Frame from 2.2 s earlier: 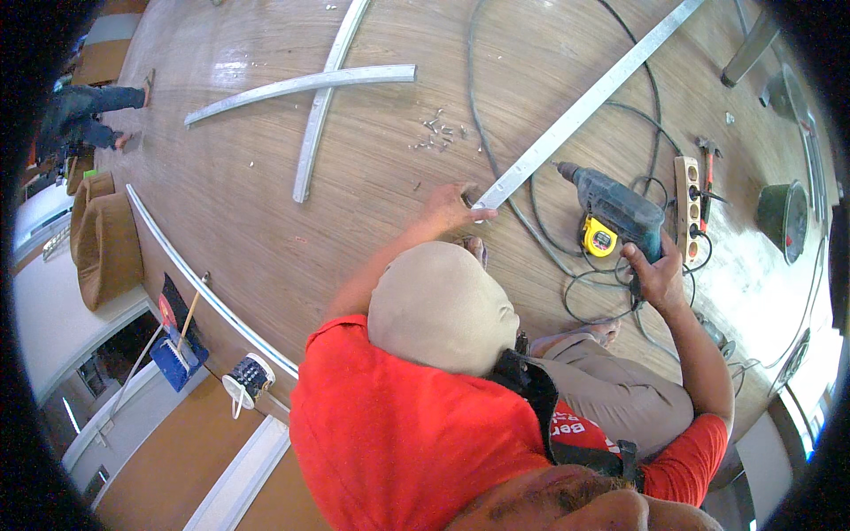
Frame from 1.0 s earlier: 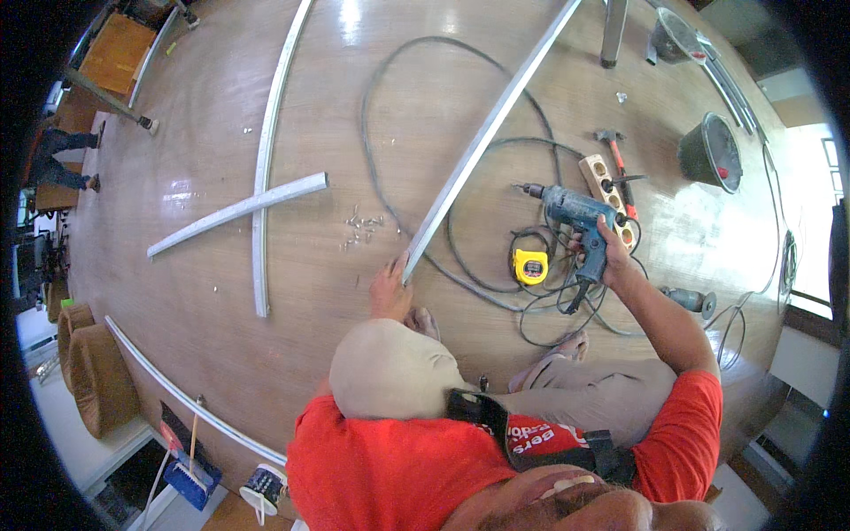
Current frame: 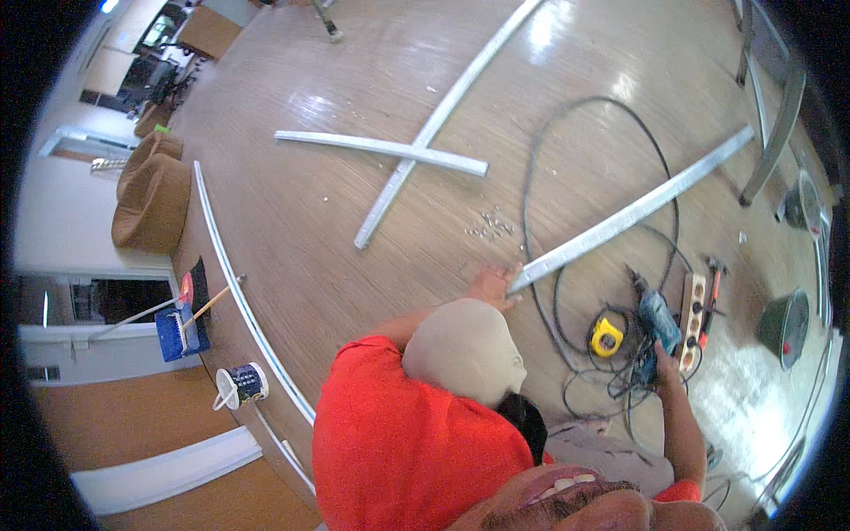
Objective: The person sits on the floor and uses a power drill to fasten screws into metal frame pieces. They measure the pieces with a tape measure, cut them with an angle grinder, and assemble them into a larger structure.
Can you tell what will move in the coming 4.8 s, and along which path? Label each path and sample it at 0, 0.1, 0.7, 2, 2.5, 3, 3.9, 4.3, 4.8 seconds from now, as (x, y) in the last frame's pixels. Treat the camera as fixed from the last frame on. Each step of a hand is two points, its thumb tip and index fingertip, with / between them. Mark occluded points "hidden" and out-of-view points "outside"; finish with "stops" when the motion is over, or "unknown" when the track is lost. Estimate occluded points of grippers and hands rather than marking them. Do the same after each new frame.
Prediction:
long silver metal frame piece: (640, 208) (643, 208) (658, 200) (549, 129) (522, 127) (489, 129) stops
shorter silver metal frame piece: (381, 146) (381, 146) (381, 146) (381, 146) (381, 146) (381, 146) (366, 139) (391, 134) (485, 140)
left hand: (518, 300)/(516, 263) (523, 299)/(524, 262) (525, 274)/(518, 242) (483, 238)/(462, 226) (475, 219)/(452, 214) (453, 207)/(429, 196) (446, 142)/(445, 143) (516, 184)/(510, 175) (560, 234)/(556, 211)
right hand: (658, 340)/(649, 349) (655, 342)/(659, 354) (647, 347)/(667, 354) (650, 347)/(675, 348) (651, 350)/(675, 347) (652, 350)/(676, 346) (671, 351)/(684, 351) (681, 336)/(697, 334) (686, 354)/(702, 351)

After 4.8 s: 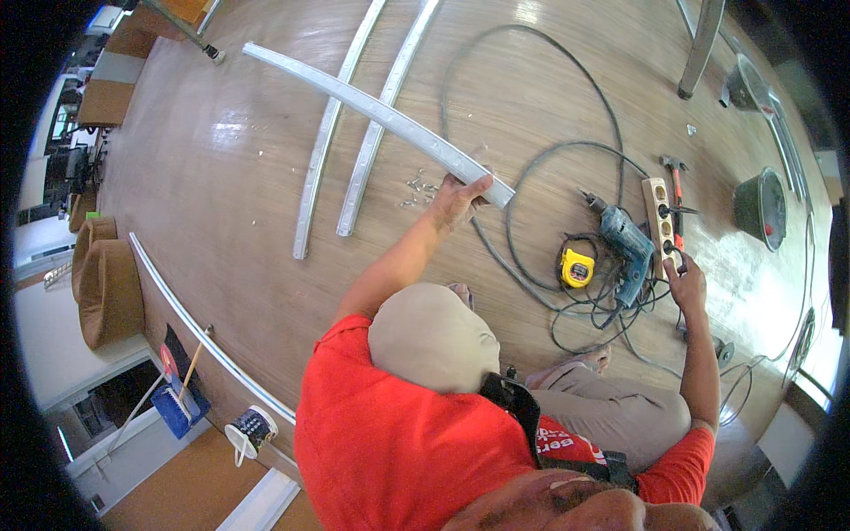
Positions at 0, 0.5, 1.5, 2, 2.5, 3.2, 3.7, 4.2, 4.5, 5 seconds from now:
blue corded power drill: (627, 240) (627, 240) (627, 233) (637, 225) (631, 224) (615, 230) (603, 229) (604, 227) (593, 230) (591, 232)
shorter silver metal frame piece: (375, 109) (380, 112) (360, 129) (365, 126) (390, 148) (399, 224) stops
left hand: (491, 179)/(481, 155) (451, 166)/(471, 166) (465, 176)/(482, 196) (410, 168)/(429, 144) (442, 168)/(477, 146) (490, 220)/(500, 183) stops
right hand: (666, 261)/(682, 254) (664, 251)/(675, 245) (630, 258)/(628, 257) (641, 252)/(647, 241) (637, 243)/(640, 236) (620, 259)/(641, 228) (612, 261)/(628, 228) (613, 260)/(629, 226) (610, 263)/(620, 221) (607, 266)/(616, 224)

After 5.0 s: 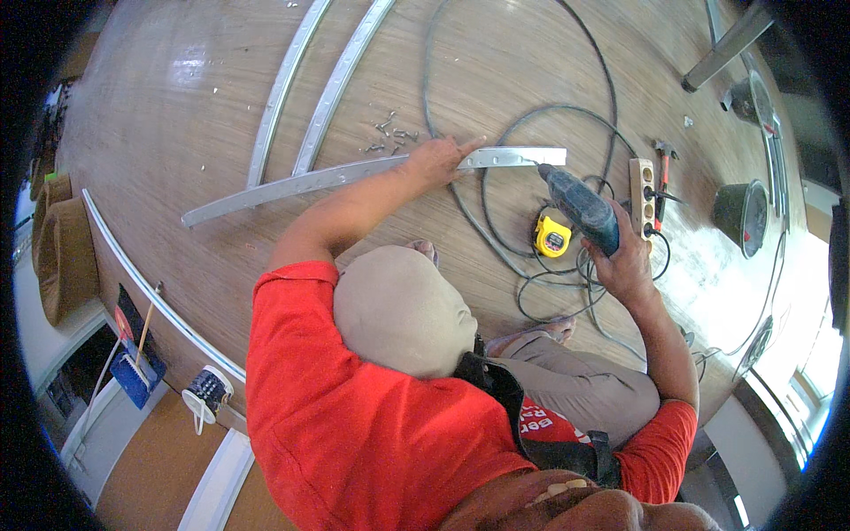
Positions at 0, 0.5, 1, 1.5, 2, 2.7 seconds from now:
blue corded power drill: (583, 207) (587, 210) (607, 224) (632, 227) (650, 242) (689, 277)
shorter silver metal frame piece: (367, 169) (366, 169) (370, 167) (378, 165) (400, 153) (387, 155)
left hand: (463, 173)/(483, 136) (465, 170)/(483, 135) (498, 178)/(513, 138) (493, 168)/(520, 154) (503, 171)/(504, 163) (489, 182)/(479, 176)
right hand: (590, 243)/(607, 202) (594, 246)/(614, 203) (608, 260)/(628, 226) (629, 257)/(647, 238) (647, 269)/(663, 258) (694, 296)/(684, 281)

